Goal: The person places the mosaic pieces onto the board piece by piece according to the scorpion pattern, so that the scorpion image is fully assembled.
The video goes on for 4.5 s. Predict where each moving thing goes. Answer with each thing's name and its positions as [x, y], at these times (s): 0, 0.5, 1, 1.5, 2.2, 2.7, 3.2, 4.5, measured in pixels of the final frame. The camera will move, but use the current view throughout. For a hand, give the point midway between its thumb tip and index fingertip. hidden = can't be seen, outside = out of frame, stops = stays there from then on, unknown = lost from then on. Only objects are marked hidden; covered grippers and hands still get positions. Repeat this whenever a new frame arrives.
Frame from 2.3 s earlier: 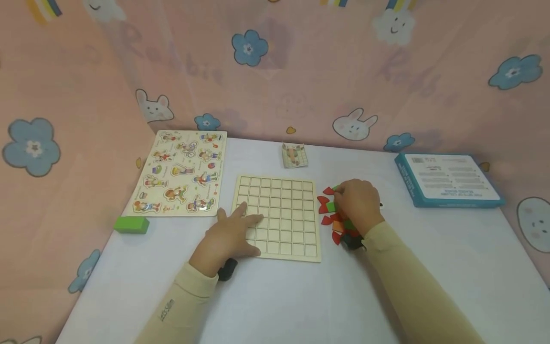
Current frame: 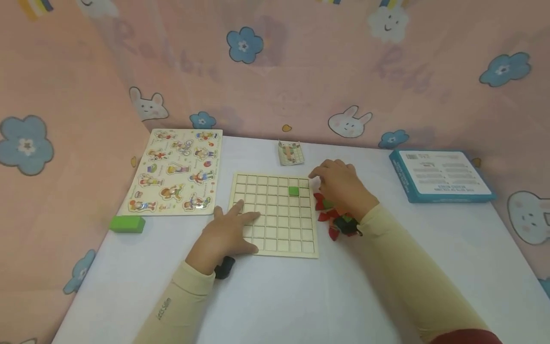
green square tile: [327, 204] [327, 204] [325, 203] [325, 202] [274, 185] [251, 186] stops
right hand: [323, 182] [338, 209] [337, 211] [338, 211] [286, 189] [264, 190] [261, 192] [345, 205]

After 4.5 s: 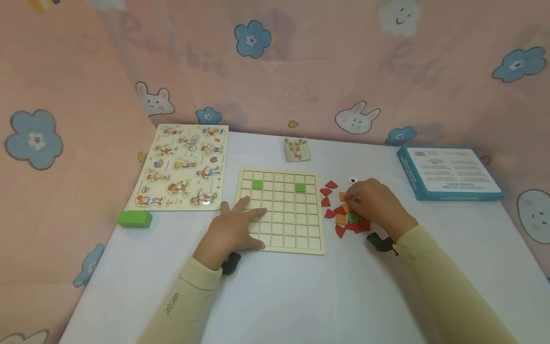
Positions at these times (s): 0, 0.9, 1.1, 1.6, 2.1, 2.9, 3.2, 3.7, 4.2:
orange square tile: [343, 196] [320, 182] [290, 181] [277, 185] stops
orange square tile: [372, 200] [372, 200] [372, 200] [372, 200] [372, 200] [373, 202] [374, 203] [378, 211] [291, 194]
right hand: [352, 202] [329, 189] [301, 186] [287, 187] [287, 189] [372, 203] [381, 214] [385, 218] [301, 199]

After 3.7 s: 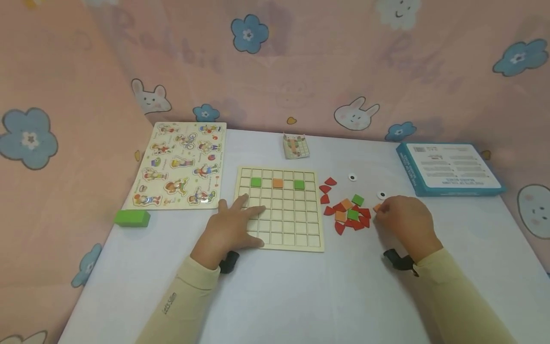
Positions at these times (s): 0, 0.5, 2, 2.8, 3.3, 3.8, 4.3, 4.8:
orange square tile: [377, 208] [289, 192] [278, 193] stops
orange square tile: [346, 204] [346, 204] [346, 204] [346, 203] [343, 192] [281, 201] [277, 202] [277, 203]
right hand: [384, 215] [300, 196] [294, 192] [353, 207] [349, 198] [293, 205] [286, 209] [290, 205]

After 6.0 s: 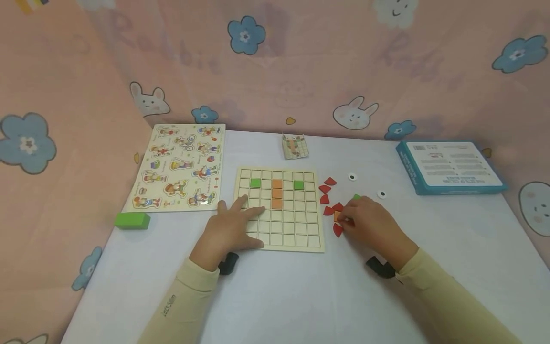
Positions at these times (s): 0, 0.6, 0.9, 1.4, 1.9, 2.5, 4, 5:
orange square tile: [339, 217] [329, 212] [287, 216] [276, 215] stops
red quarter-circle tile: [330, 182] [330, 182] [330, 182] [330, 182] [330, 182] [330, 182] [340, 186] [314, 184]
right hand: [348, 224] [335, 219] [296, 219] [285, 219] [286, 219] [341, 188] [344, 193] [321, 189]

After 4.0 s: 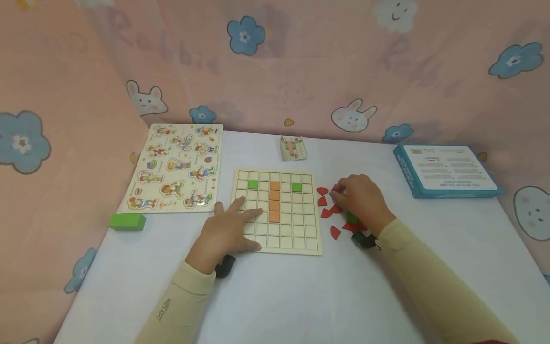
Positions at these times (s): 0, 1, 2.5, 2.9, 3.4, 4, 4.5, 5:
red quarter-circle tile: [338, 188] [312, 186] [307, 187] stops
red quarter-circle tile: [322, 191] [322, 191] [322, 191] [328, 186] [328, 185] [298, 176] stops
right hand: [341, 195] [319, 191] [334, 197] [338, 194] [338, 193] [306, 180] [314, 186] [330, 203]

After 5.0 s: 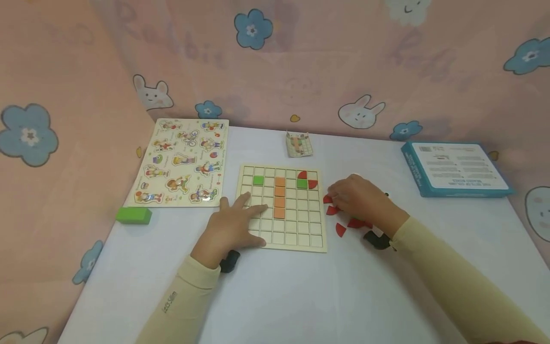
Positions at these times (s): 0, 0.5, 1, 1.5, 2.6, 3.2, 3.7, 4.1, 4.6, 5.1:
red quarter-circle tile: [327, 199] [331, 196] [334, 190] [335, 189] [291, 183] [269, 180] stops
right hand: [336, 200] [342, 203] [344, 197] [344, 199] [301, 189] [283, 184] [281, 183] [283, 179] [334, 201] [335, 215]

